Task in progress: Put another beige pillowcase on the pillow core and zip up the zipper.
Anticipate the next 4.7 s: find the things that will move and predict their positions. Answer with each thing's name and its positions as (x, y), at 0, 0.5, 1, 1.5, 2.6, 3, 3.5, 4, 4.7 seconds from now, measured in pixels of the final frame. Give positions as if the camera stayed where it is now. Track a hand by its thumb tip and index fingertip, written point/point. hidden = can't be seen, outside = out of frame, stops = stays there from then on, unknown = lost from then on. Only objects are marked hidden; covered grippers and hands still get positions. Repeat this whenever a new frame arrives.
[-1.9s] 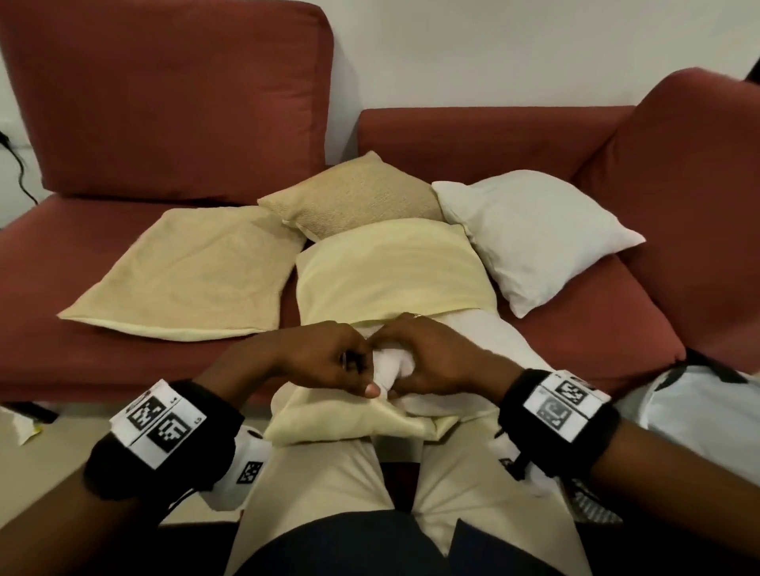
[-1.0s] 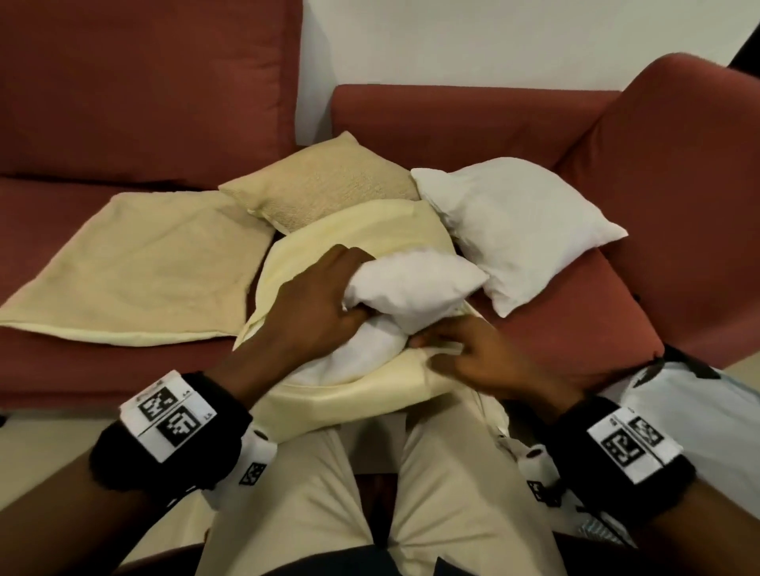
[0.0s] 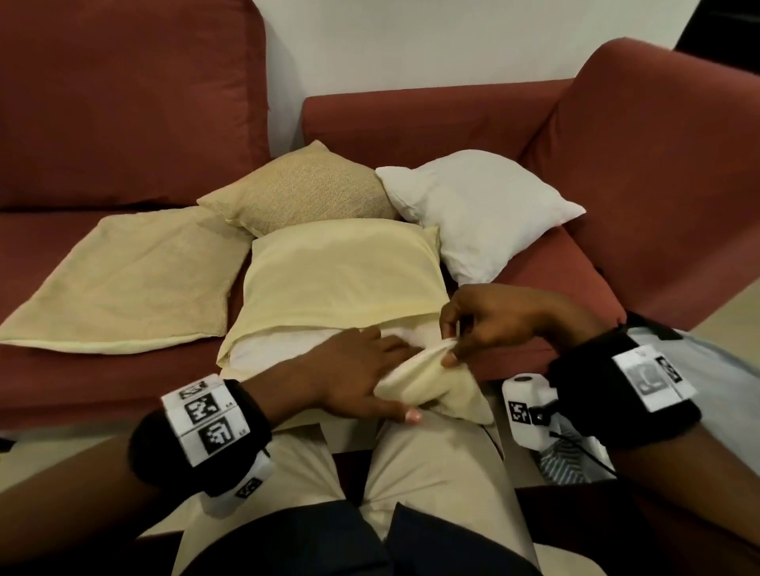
beige zippered pillowcase: (347, 311) (335, 324) (317, 323) (315, 323) (346, 320) (345, 316) (344, 317) (346, 317) (350, 319)
white pillow core: (344, 338) (348, 350) (300, 357) (281, 365) (323, 352) (327, 349) (321, 349) (311, 348) (304, 345)
left hand: (417, 421)/(424, 359) (319, 393)/(296, 366) (272, 389)/(251, 395) (244, 400)/(234, 383) (474, 372)/(434, 356) (486, 340)/(471, 325) (471, 316)/(452, 319) (458, 333)/(445, 338) (453, 332)/(443, 340)
right hand: (441, 363)/(455, 358) (401, 373)/(411, 346) (297, 425)/(321, 400) (296, 392)/(337, 381) (462, 358)/(473, 369) (483, 323)/(490, 344) (471, 315)/(477, 332) (465, 350)/(454, 331) (456, 348)/(456, 333)

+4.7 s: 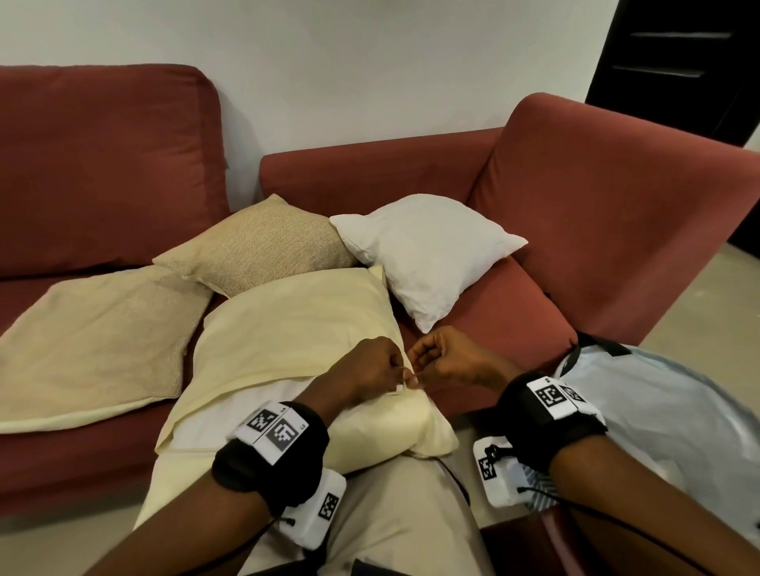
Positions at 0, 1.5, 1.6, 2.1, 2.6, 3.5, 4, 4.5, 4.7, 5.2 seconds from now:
beige zippered pillowcase: (303, 368) (292, 382) (292, 381) (291, 390) (293, 398) (249, 410) (266, 397) (269, 374) (266, 378) (226, 88)
white pillow core: (255, 400) (212, 437) (221, 434) (237, 431) hidden hidden hidden hidden hidden hidden
left hand: (406, 371)/(397, 380) (334, 380)/(327, 380) (349, 384)/(335, 362) (368, 373)/(351, 380) (276, 412)/(253, 425) (130, 468)/(127, 470) (162, 462)/(158, 460) (240, 382)/(219, 389) (229, 378)/(231, 369) (228, 156)/(240, 156)
right hand: (410, 387)/(411, 371) (368, 353)/(373, 355) (368, 353)/(372, 356) (371, 355)/(375, 358) (374, 361)/(377, 360) (273, 408)/(280, 405) (275, 397)/(291, 395) (277, 380)/(290, 382) (271, 369)/(289, 377) (342, 262)/(349, 257)

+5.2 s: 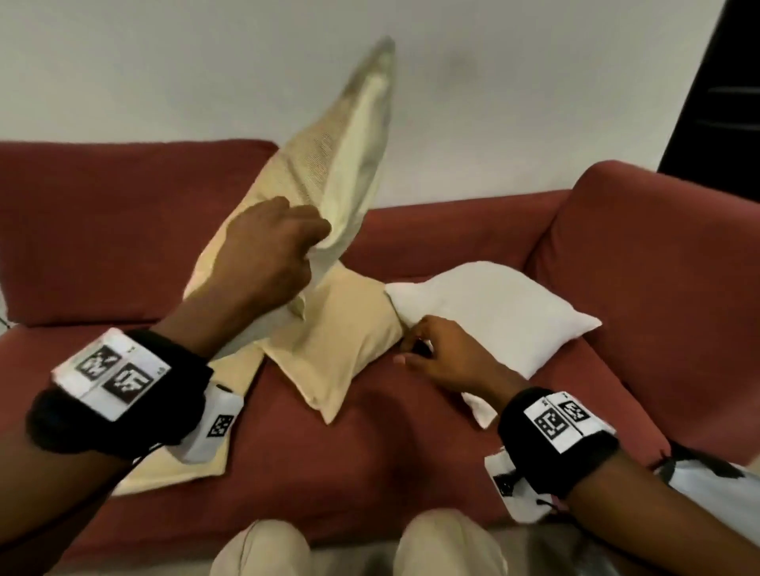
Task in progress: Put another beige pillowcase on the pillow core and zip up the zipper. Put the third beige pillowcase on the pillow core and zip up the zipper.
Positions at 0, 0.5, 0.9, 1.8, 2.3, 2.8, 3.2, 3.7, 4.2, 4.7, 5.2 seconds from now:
beige zippered pillowcase: (306, 200) (376, 253) (374, 257) (360, 268) stops
white pillow core: (499, 321) (492, 322) (495, 318) (362, 541) (373, 508) (366, 487) (358, 480) stops
beige zippered pillowcase: (196, 445) (196, 445) (196, 445) (196, 445) (196, 445) (70, 408) (13, 503) (77, 528) (202, 405) (198, 323) (254, 408)
left hand: (300, 254)/(311, 254) (366, 300)/(374, 275) (381, 317)/(382, 286) (230, 496)/(235, 462) (240, 478)/(244, 432) (153, 379)/(179, 370) (179, 323)/(201, 290) (152, 218)/(180, 232) (165, 201)/(204, 159) (62, 321)/(33, 271) (165, 483)/(155, 444)
right hand: (402, 354)/(409, 345) (428, 354)/(449, 300) (446, 333)/(447, 328) (301, 534)/(296, 491) (286, 456)/(292, 399) (286, 458)/(297, 403) (174, 412)/(239, 293) (161, 293)/(262, 238) (279, 330)/(324, 234) (327, 267)/(323, 267) (280, 380)/(311, 366)

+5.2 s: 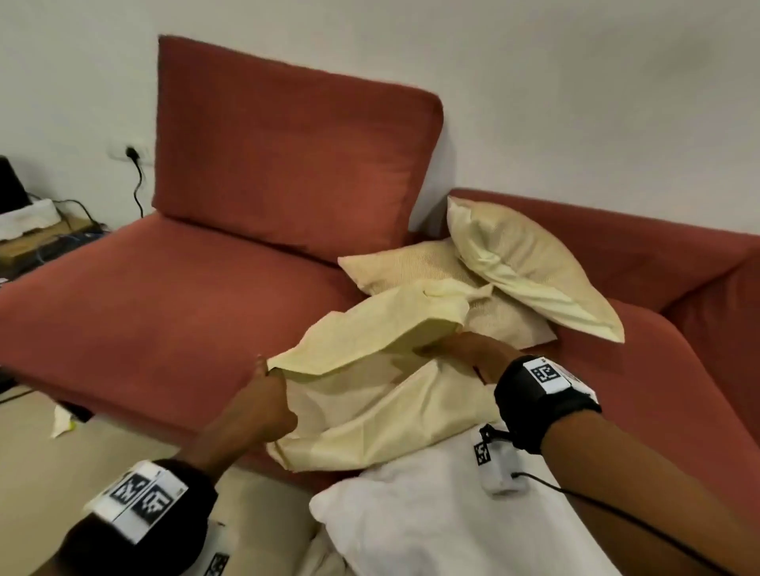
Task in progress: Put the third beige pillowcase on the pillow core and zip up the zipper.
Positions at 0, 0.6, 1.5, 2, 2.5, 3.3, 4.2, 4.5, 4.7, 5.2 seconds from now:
white pillow core: (469, 523) (469, 523) (527, 543) outside outside (577, 537) (601, 560) (580, 536) (589, 543) (697, 540)
beige zippered pillowcase: (380, 374) (428, 410) (396, 391) (434, 405) (405, 408) stops
left hand: (286, 415)/(278, 372) (394, 474)/(372, 420) (391, 379)/(409, 367) (550, 549)/(507, 431) outside/(569, 513) (446, 527)/(449, 506) (449, 508)/(457, 491) (452, 500)/(459, 481) (458, 497)/(461, 473) (404, 510)/(395, 492)
right hand: (413, 355)/(432, 347) (525, 323)/(515, 331) (545, 454)/(529, 406) outside outside (526, 451)/(505, 401) outside/(504, 450) outside/(493, 443) (512, 560)/(480, 432) (592, 560)/(514, 459)

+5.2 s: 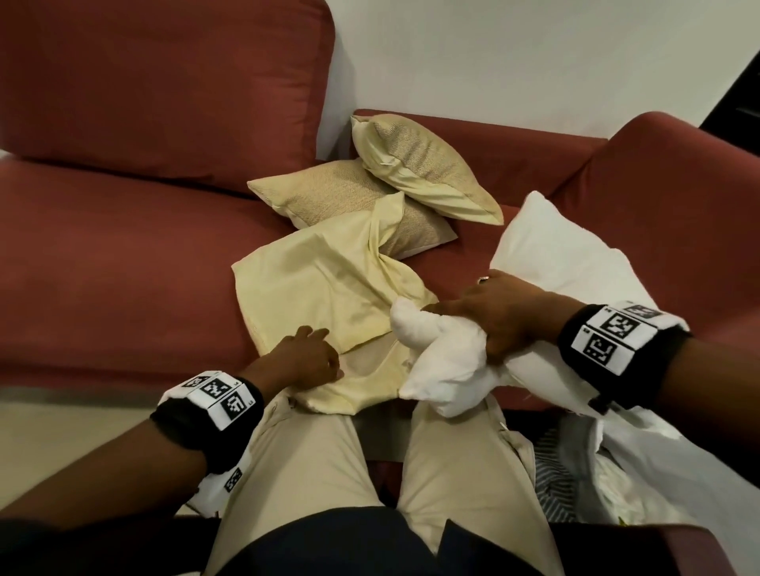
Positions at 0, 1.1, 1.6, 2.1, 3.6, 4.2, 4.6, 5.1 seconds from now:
white pillow core: (534, 321) (480, 336) (406, 409) (432, 340) (430, 278) (415, 296) (410, 296) (417, 304)
beige zippered pillowcase: (330, 297) (321, 269) (342, 264) (377, 236) (347, 238) (350, 235) (345, 236) (348, 242)
left hand: (340, 370)/(332, 364) (343, 314)/(377, 246) (354, 326)/(417, 263) (350, 314)/(400, 272) (319, 332)/(330, 311) (309, 348)/(319, 333) (318, 350)/(317, 342) (329, 345)/(333, 334)
right hand: (473, 352)/(417, 302) (414, 318)/(413, 256) (365, 302)/(387, 294) (441, 260)/(446, 247) (404, 269)/(389, 226) (367, 313)/(337, 257) (366, 309)/(336, 256) (368, 316)/(340, 272)

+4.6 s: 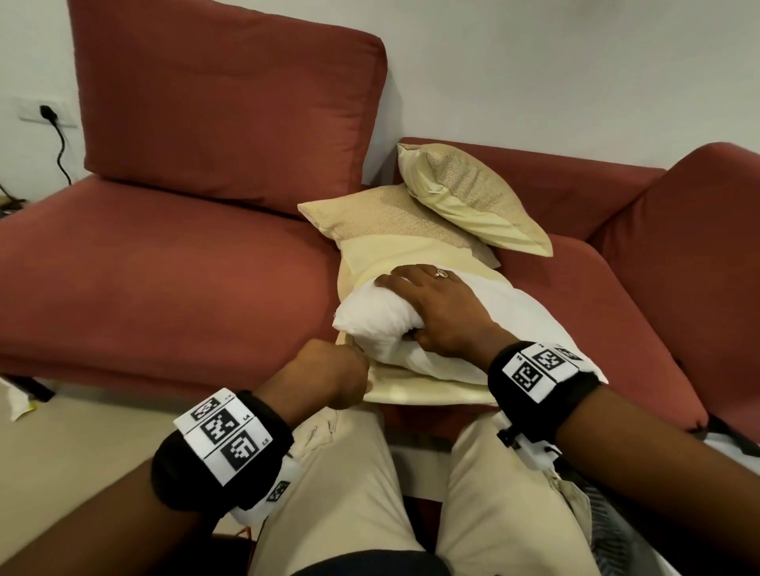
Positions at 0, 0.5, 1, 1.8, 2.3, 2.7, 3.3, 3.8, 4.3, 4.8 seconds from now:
white pillow core: (457, 327) (464, 336) (490, 337) (485, 385) (453, 329) (432, 312) (438, 337) (489, 372) (510, 352) (526, 379)
beige zippered pillowcase: (392, 261) (394, 268) (401, 293) (433, 319) (418, 295) (414, 289) (420, 296) (445, 332) (455, 338) (457, 365)
left hand: (360, 376)/(359, 367) (371, 372)/(375, 360) (407, 382)/(396, 366) (471, 404)/(463, 365) (441, 330)/(448, 299) (405, 305)/(410, 278) (424, 336)/(423, 308) (479, 398)/(478, 378) (518, 404)/(515, 394) (505, 407)/(503, 390)
right hand: (411, 338)/(384, 283) (412, 344)/(387, 299) (381, 356)/(386, 351) (512, 407)/(527, 374) (499, 350)/(487, 337) (458, 382)/(472, 354) (465, 430)/(457, 382) (526, 441)/(537, 421) (551, 418)/(564, 403) (560, 435)/(568, 401)

